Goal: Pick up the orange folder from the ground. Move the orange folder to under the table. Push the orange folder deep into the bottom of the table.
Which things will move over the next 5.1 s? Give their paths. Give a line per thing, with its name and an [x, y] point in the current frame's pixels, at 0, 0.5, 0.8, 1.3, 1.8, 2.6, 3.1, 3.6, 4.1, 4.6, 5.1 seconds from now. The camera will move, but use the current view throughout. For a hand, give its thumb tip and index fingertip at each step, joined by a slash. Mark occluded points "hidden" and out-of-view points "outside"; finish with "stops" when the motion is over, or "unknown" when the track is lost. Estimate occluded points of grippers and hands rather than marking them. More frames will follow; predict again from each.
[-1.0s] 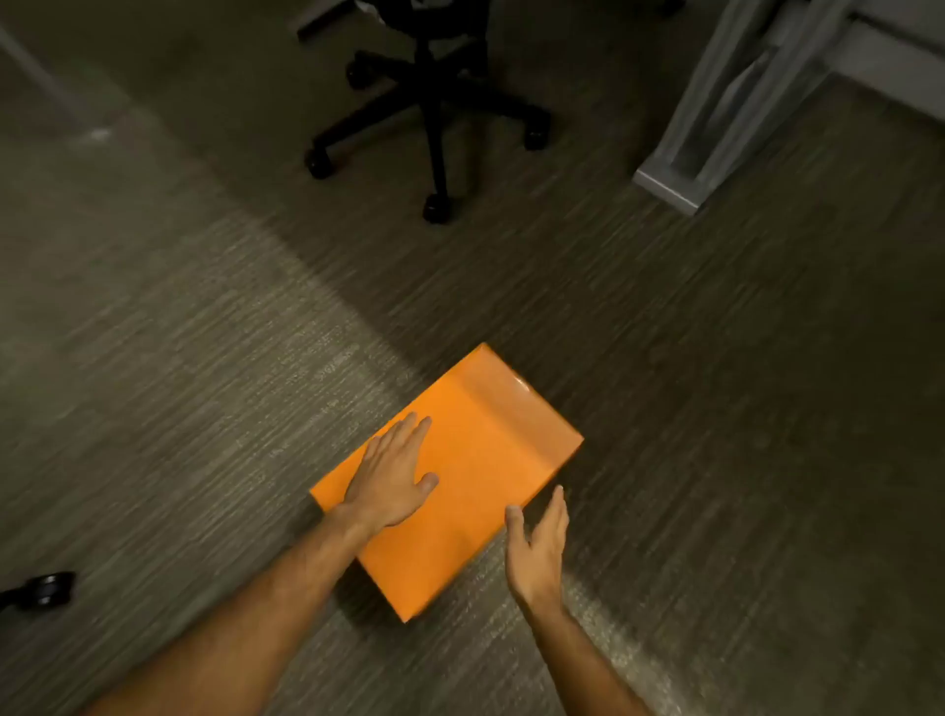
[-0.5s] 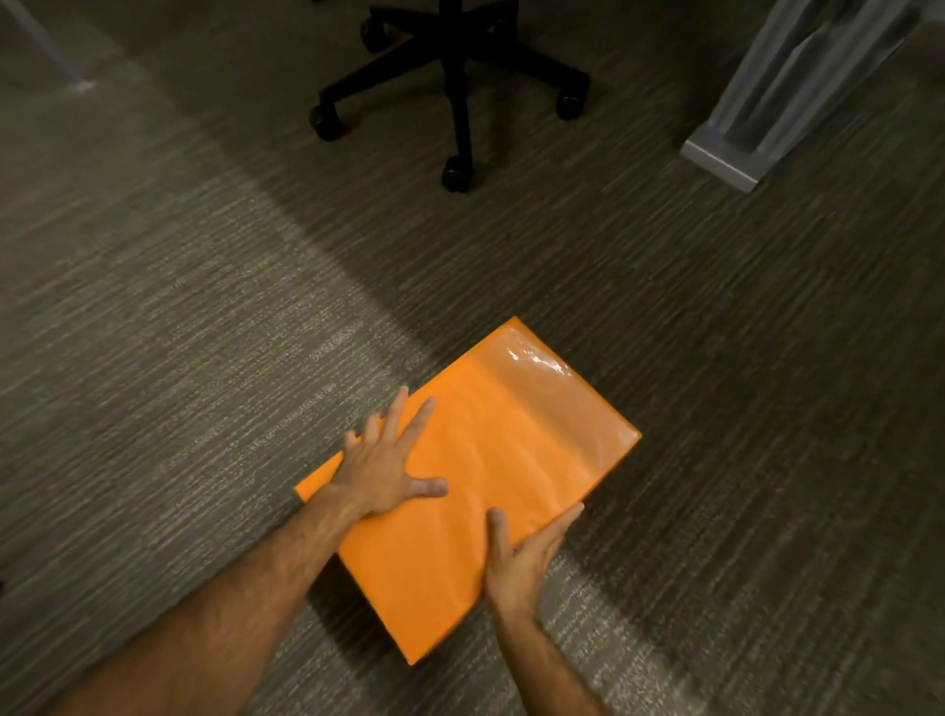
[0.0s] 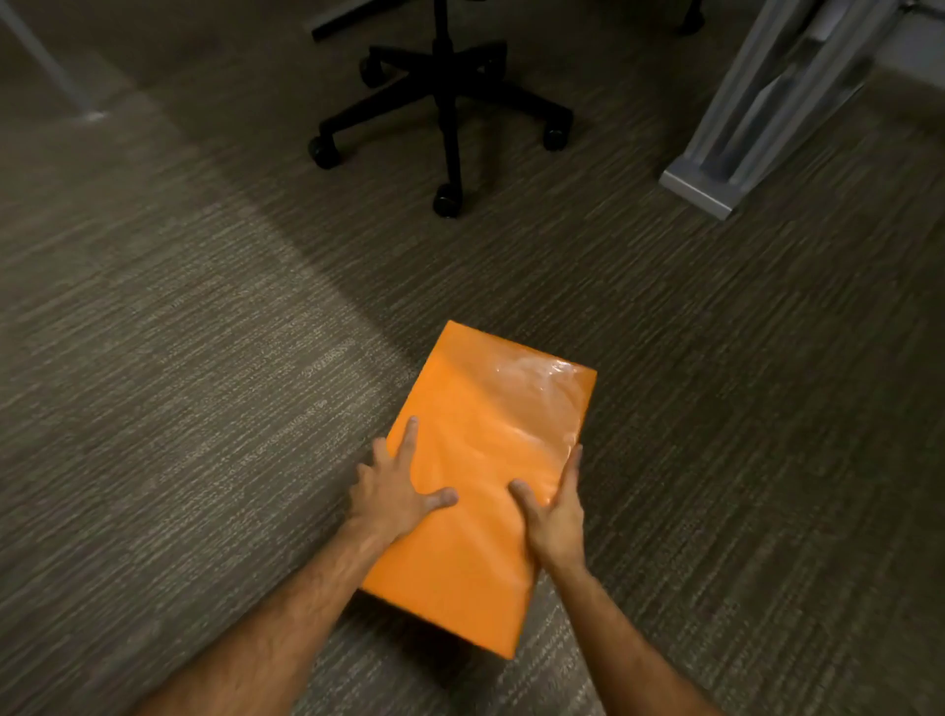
orange box-shaped folder: [483, 475] [508, 476] [508, 476] [534, 461] outside hidden outside [819, 271] [817, 268] [829, 242] [845, 229]
left hand: [457, 492]/[409, 416] [472, 514]/[408, 465] [470, 513]/[431, 484] [485, 507]/[444, 472] [887, 511]/[543, 373] unknown
right hand: [510, 482]/[576, 446] [565, 502]/[585, 489] [556, 508]/[579, 493] [598, 507]/[617, 498] outside unknown

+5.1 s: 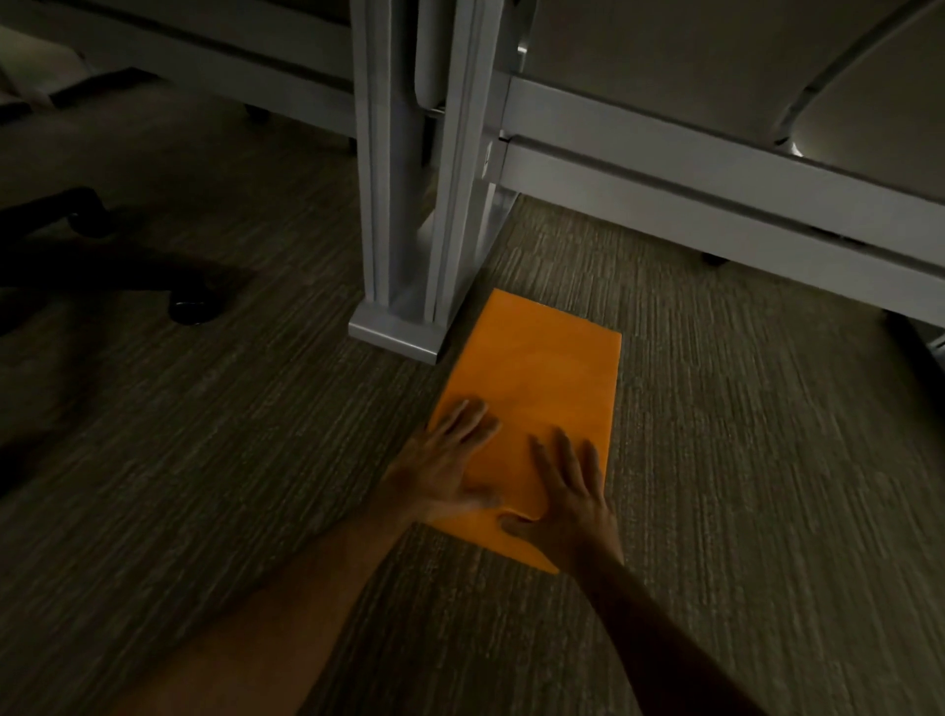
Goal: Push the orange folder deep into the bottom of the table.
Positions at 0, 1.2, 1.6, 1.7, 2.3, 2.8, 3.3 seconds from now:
orange box-shaped folder: [529, 402] [531, 376] [526, 373] [513, 369] [498, 358] [497, 361] [498, 367]
left hand: [508, 490]/[501, 411] [493, 394]/[452, 364] [466, 403]/[454, 412] [450, 393]/[436, 396] [436, 375]/[423, 386] [430, 376]/[434, 360] [446, 414]/[438, 390]
right hand: [503, 514]/[547, 433] [569, 420]/[607, 416] [581, 428]/[601, 431] [564, 423]/[580, 428] [548, 410]/[568, 410] [534, 406]/[550, 387] [500, 434]/[523, 410]

